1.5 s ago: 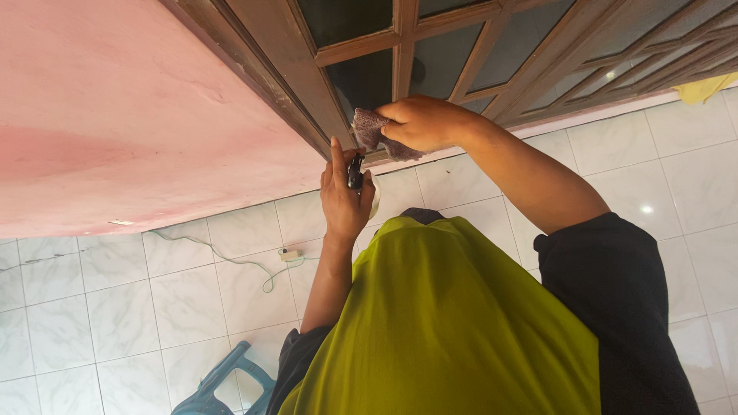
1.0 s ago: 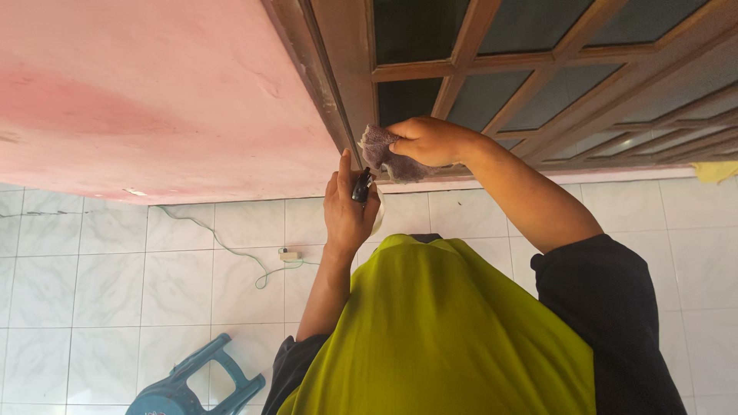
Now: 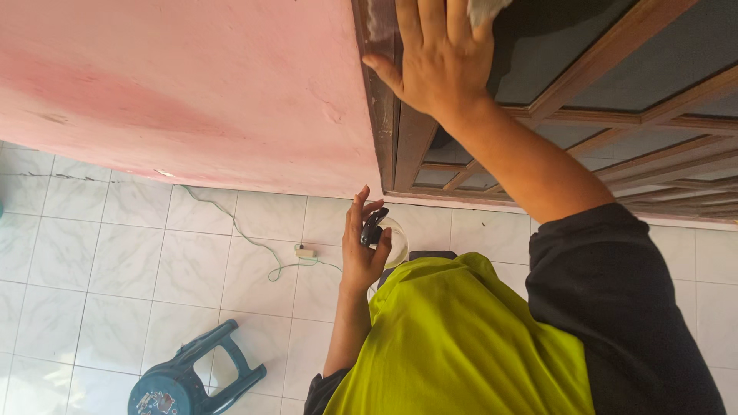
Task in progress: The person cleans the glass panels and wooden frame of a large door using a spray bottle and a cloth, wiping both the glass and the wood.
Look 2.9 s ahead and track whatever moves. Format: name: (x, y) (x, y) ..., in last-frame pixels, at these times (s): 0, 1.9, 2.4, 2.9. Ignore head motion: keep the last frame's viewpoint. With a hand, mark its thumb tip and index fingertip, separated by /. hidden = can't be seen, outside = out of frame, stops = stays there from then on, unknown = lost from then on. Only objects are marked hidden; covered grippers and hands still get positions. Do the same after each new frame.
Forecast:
clear spray bottle with black trigger: (382, 235) (419, 233) (424, 232) (431, 230)
mauve cleaning cloth: (484, 9) (456, 79) (425, 56) (390, 28)
left hand: (386, 230)/(357, 194) (424, 231)/(408, 185) (430, 231)/(417, 185) (435, 229)/(423, 182)
right hand: (382, 60)/outside (445, 124)/(458, 68) unknown

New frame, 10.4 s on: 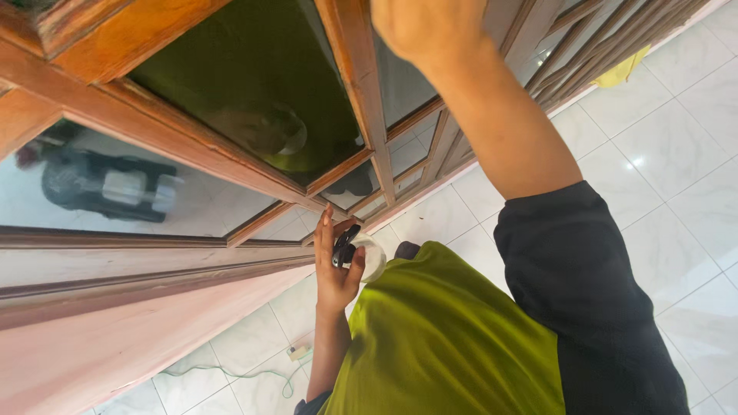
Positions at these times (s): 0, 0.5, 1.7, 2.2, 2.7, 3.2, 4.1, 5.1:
clear spray bottle with black trigger: (356, 252) (369, 248) (402, 264) (393, 269) (384, 290) (392, 322) outside outside
mauve cleaning cloth: hidden hidden (359, 58) (369, 116) (378, 123) (385, 129) (386, 414) outside
left hand: (361, 249)/(328, 214) (376, 249)/(351, 210) (408, 261)/(379, 231) (400, 265)/(368, 238) (391, 285)/(360, 260) (398, 314)/(363, 299) outside outside

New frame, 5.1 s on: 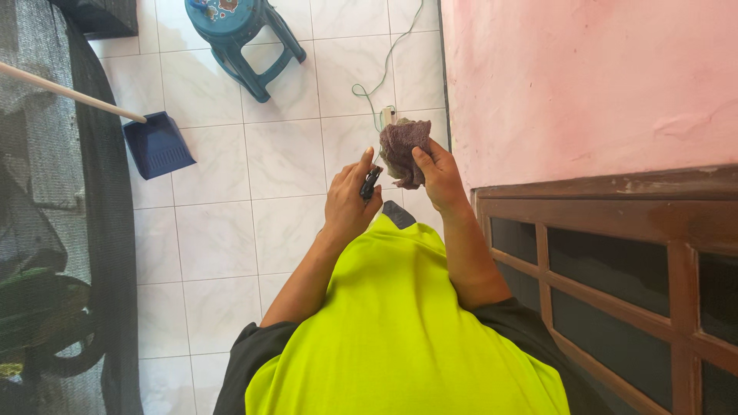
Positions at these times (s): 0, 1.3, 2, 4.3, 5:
clear spray bottle with black trigger: (371, 187) outside outside outside outside
mauve cleaning cloth: (404, 151) outside outside outside outside
left hand: (377, 190)/(368, 149) outside outside outside outside
right hand: (417, 147)/(406, 135) outside outside outside unknown

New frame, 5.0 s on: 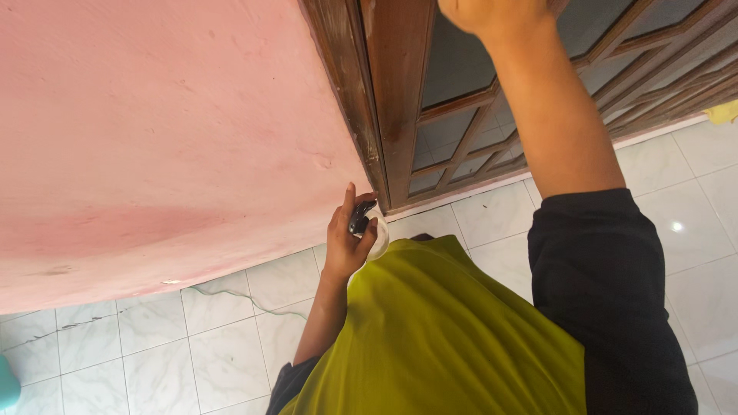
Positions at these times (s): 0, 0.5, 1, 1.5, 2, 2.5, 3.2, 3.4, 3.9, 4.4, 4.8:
clear spray bottle with black trigger: (368, 226) (388, 202) (407, 185) (443, 163) (489, 181) (496, 177) (501, 167) (504, 175) (501, 172) (491, 160) (481, 130)
mauve cleaning cloth: (424, 64) (431, 57) (437, 84) (481, 132) (499, 145) (500, 141) (516, 128) (523, 132) (502, 162) (582, 61) hidden
left hand: (375, 218)/(350, 178) (393, 199)/(374, 154) (410, 183)/(395, 139) (448, 160)/(444, 122) (492, 168)/(494, 136) (498, 165)/(491, 135) (507, 162)/(511, 137) (515, 170)/(519, 151) (507, 166)/(517, 139) (497, 157)/(502, 129) (485, 130)/(494, 99)

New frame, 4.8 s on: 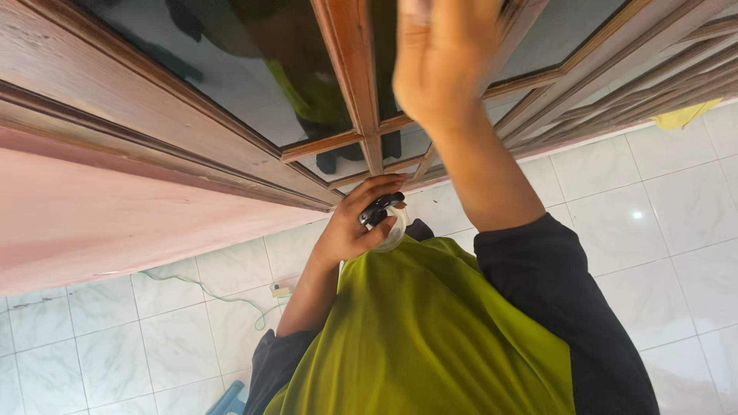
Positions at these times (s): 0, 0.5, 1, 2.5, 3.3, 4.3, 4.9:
clear spray bottle with black trigger: (385, 220) (364, 161) (351, 130) (362, 118) (419, 113) (414, 105) (403, 116)
mauve cleaning cloth: hidden hidden hidden (538, 6) outside (464, 5) (487, 24)
left hand: (391, 220)/(400, 189) (371, 168)/(387, 127) (356, 136)/(371, 93) (368, 120)/(377, 85) (412, 123)/(408, 85) (415, 109)/(414, 70) (405, 118)/(402, 83)
right hand: (414, 11)/outside outside outside (449, 48)/(512, 12) (429, 7)/outside (406, 53)/(438, 11) (422, 63)/(460, 32)

